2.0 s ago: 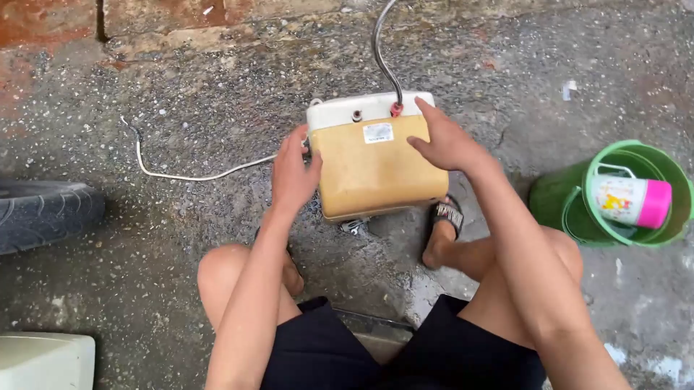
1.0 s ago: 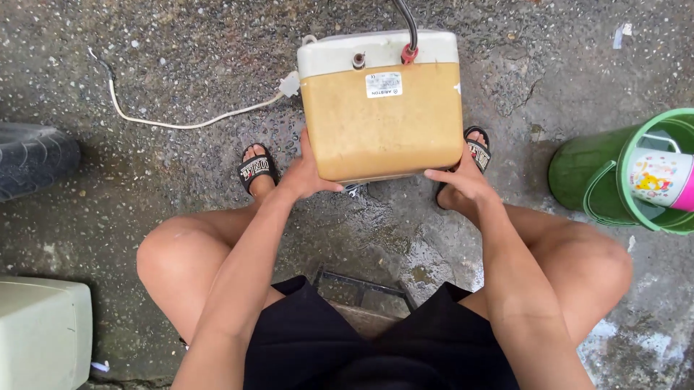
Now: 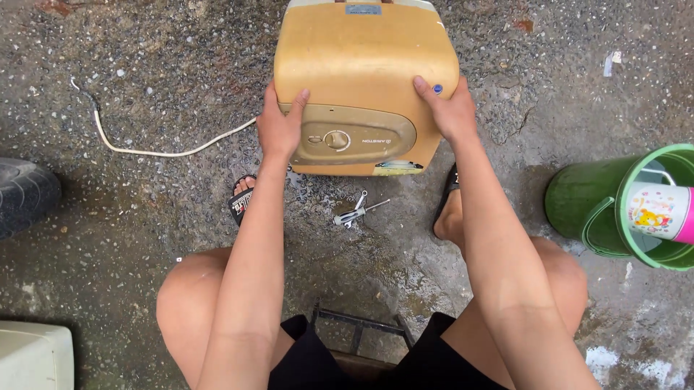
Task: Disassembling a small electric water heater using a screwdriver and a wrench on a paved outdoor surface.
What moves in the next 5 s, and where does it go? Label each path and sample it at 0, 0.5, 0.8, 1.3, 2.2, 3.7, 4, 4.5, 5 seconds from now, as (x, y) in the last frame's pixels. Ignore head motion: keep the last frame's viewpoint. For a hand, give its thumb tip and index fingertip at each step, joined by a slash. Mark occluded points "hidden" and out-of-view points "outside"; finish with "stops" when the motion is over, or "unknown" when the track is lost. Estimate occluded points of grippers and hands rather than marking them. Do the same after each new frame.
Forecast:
tan electric water heater: (365, 89) (363, 65) (360, 65) (371, 82) (377, 96) (350, 132) (351, 127) (357, 112) (360, 116)
grey and blue screwdriver: (356, 213) (356, 213) (356, 213) (356, 213) (356, 213) (356, 213) (352, 218) (346, 225) (341, 231)
left hand: (308, 87)/(279, 76) (287, 43)/(277, 40) (278, 27)/(272, 30) (295, 32)/(287, 32) (325, 25)/(314, 43) (285, 112)/(275, 114) (284, 105)/(271, 111) (289, 91)/(273, 95) (291, 94)/(277, 100)
right hand: (413, 80)/(444, 80) (415, 53)/(437, 54) (406, 51)/(440, 56) (419, 79)/(448, 84) (426, 118)/(441, 124) (402, 217)/(394, 217) (363, 230)/(350, 217) (358, 229)/(353, 220) (356, 234)/(353, 225)

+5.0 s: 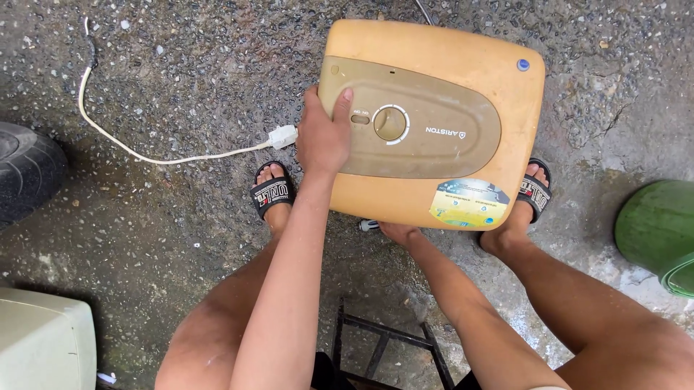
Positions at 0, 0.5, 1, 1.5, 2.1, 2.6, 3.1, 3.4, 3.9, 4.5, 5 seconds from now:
tan electric water heater: (429, 125) (419, 122) (399, 134) (407, 155) (412, 160) (421, 186) stops
grey and blue screwdriver: (371, 225) (417, 248) (542, 148) (538, 208) (531, 214) (657, 234) outside outside (651, 188) outside (679, 146)
small steel wrench: hidden hidden hidden hidden hidden hidden (646, 286) (644, 310) hidden hidden hidden
left hand: (343, 89)/(321, 89) (360, 96)/(331, 84) (339, 152)/(309, 140) (337, 149)/(314, 138) (344, 153)/(323, 148) (328, 196)/(311, 163) (308, 142)/(291, 166) (295, 172)/(290, 132) (326, 169)/(323, 142) (346, 167)/(321, 165) (340, 165)/(319, 165)
right hand: (387, 230)/(384, 218) (406, 263)/(413, 255) (513, 150)/(515, 153) (507, 207)/(510, 208) (505, 219)/(514, 220) (599, 220)/(591, 234) (645, 157)/(669, 190) (672, 168)/(690, 216) (611, 167)/(594, 186) (651, 128)/(626, 151) (629, 134)/(607, 155)

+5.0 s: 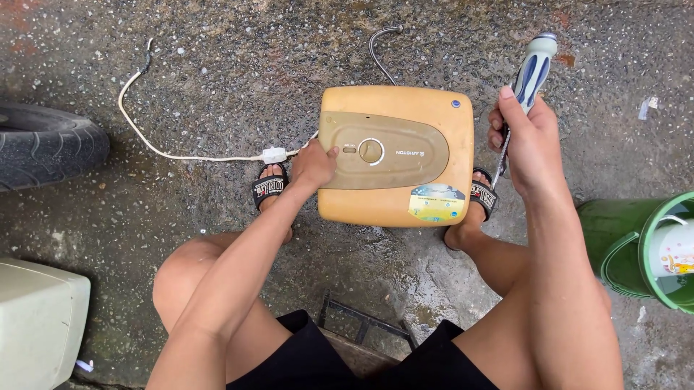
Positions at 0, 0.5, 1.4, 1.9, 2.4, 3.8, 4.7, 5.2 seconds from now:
grey and blue screwdriver: (526, 89) (522, 87) (501, 101) (499, 129) (511, 151) stops
left hand: (336, 147)/(320, 151) (333, 149)/(320, 152) (326, 152)/(316, 146) (326, 180)/(325, 168) (326, 174)/(320, 172) (320, 179)/(322, 168) (324, 174)/(323, 165) (327, 173)/(328, 168)
right hand: (505, 88)/(499, 105) (500, 87)/(505, 105) (482, 100)/(476, 116) (479, 128)/(474, 142) (491, 150)/(484, 165) stops

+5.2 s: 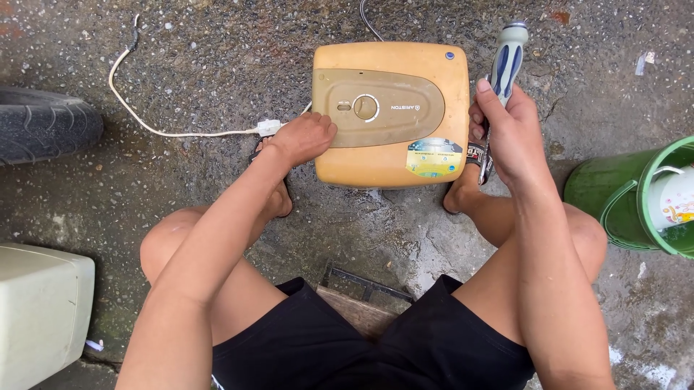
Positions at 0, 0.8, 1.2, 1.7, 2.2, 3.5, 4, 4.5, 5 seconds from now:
grey and blue screwdriver: (502, 80) (500, 78) (497, 73) (486, 74) (472, 52) outside stops
small steel wrench: (487, 168) (483, 160) (480, 156) (472, 156) (457, 141) (476, 83) (475, 79) (470, 78) (472, 72)
left hand: (323, 137)/(323, 133) (317, 139)/(321, 129) (316, 139)/(323, 128) (328, 143)/(325, 139) (319, 85)/(320, 79) (313, 83)/(318, 82) (302, 73)/(317, 84) (309, 78)/(318, 83) (299, 76)/(318, 84)
right hand: (482, 81)/(477, 98) (480, 76)/(474, 94) (475, 74)/(470, 91) (467, 73)/(462, 90) (452, 53)/(446, 71) outside/(479, 20) outside/(479, 17) outside/(474, 13) outside/(474, 12)

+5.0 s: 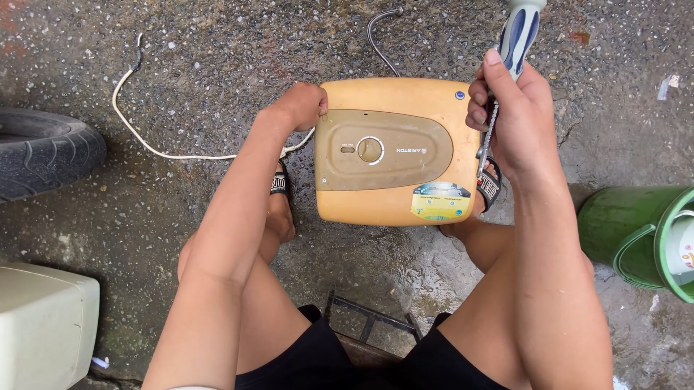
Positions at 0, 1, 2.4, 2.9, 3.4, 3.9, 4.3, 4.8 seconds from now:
left hand: (303, 109)/(322, 116) (320, 118)/(319, 116) (301, 117)/(309, 123) (310, 117)/(309, 121) (308, 112)/(315, 117) (311, 127)/(310, 130) (314, 115)/(322, 117) (308, 109)/(318, 105)
right hand: (490, 55)/(488, 81) (492, 58)/(492, 84) (492, 64)/(492, 90) (489, 63)/(489, 89) (499, 63)/(499, 89) (493, 63)/(492, 90) (494, 61)/(493, 86) (500, 57)/(497, 82)

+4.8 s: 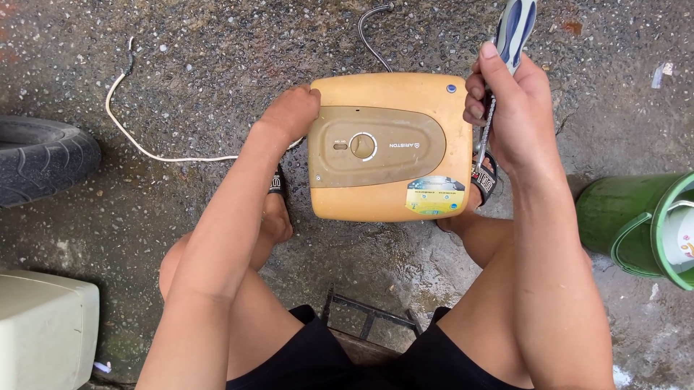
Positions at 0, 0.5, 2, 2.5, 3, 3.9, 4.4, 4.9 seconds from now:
grey and blue screwdriver: (506, 52) (510, 49) hidden hidden hidden (510, 79) (487, 48) (501, 49)
small steel wrench: (480, 141) (485, 140) hidden hidden hidden (472, 113) (451, 86) (392, 47)
left hand: (299, 107)/(309, 103) (296, 95)/(304, 100) outside outside (330, 7)/(335, 8) (373, 80)/(385, 86) (428, 70)/(439, 105) (387, 76)/(390, 83)

